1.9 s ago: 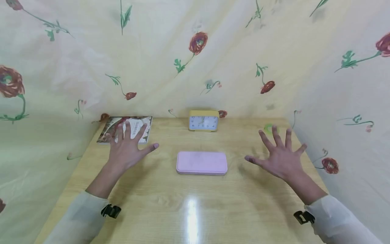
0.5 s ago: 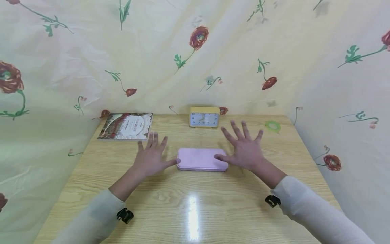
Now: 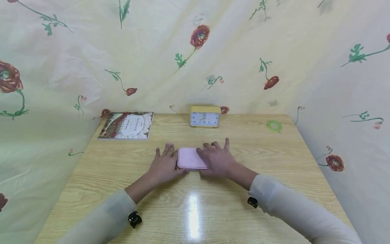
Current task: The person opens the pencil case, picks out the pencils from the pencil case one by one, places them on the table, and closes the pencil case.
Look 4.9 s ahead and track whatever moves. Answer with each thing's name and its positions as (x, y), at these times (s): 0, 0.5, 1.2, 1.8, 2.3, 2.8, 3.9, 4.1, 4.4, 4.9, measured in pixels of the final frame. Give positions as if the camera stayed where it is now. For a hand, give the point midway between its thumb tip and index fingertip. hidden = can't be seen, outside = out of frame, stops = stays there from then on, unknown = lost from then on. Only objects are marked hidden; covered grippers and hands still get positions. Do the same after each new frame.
right hand: (205, 160) (205, 162) (205, 163) (206, 157) (211, 136) (206, 145) unknown

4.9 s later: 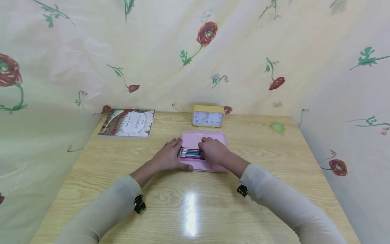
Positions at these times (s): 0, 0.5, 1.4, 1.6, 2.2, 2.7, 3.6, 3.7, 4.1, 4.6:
red and black striped pencil: (202, 150) (203, 150) (238, 145) (249, 147) (254, 150) stops
right hand: (207, 153) (208, 152) (244, 146) (253, 148) (259, 152) (242, 150) (216, 153) stops

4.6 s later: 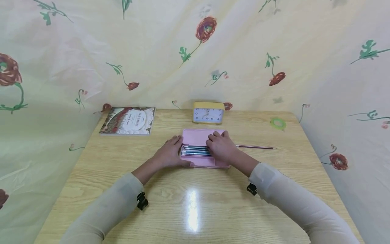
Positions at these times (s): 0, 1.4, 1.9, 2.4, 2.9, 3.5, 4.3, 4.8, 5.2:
teal striped pencil: (204, 147) (256, 149) stops
teal striped pencil: hidden hidden hidden hidden hidden (204, 152) (206, 150) (213, 145) (229, 145)
right hand: (216, 148) (266, 151) (267, 150) (242, 150) (220, 154) (219, 153) (217, 151) (226, 147) (244, 146)

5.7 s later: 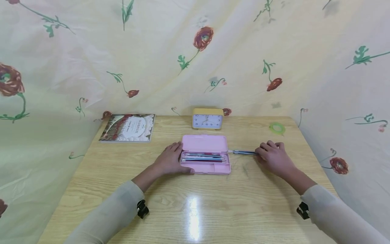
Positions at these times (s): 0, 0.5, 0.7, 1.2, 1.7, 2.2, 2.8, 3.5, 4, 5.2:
teal striped pencil: hidden hidden hidden hidden hidden (203, 160) (203, 158) (207, 152) (238, 149) (254, 157)
right hand: (263, 155) (268, 157) (269, 156) (263, 156) (229, 156) (220, 157) (216, 156) (219, 153) (250, 151) (266, 158)

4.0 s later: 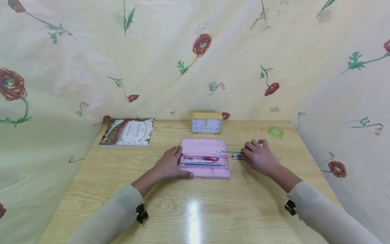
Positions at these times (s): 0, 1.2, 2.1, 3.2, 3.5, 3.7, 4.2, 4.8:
teal striped pencil: (237, 152) (253, 160) stops
right hand: (249, 154) (265, 161) (237, 158) (221, 166) (220, 165) (218, 164) (204, 161) (206, 159)

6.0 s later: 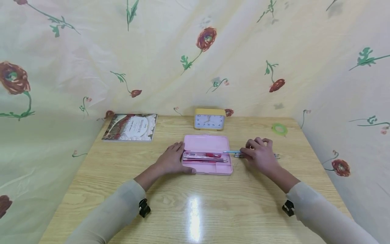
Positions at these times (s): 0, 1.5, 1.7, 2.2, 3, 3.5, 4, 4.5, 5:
light blue pencil: (243, 152) (257, 160) stops
red and black striped pencil: (206, 160) (206, 160) (206, 160) (206, 160) (206, 160) (206, 160) (205, 158) (205, 157) (212, 153)
right hand: (248, 153) (260, 160) (260, 160) (258, 159) (229, 159) (224, 160) (213, 158) (209, 157) (223, 154)

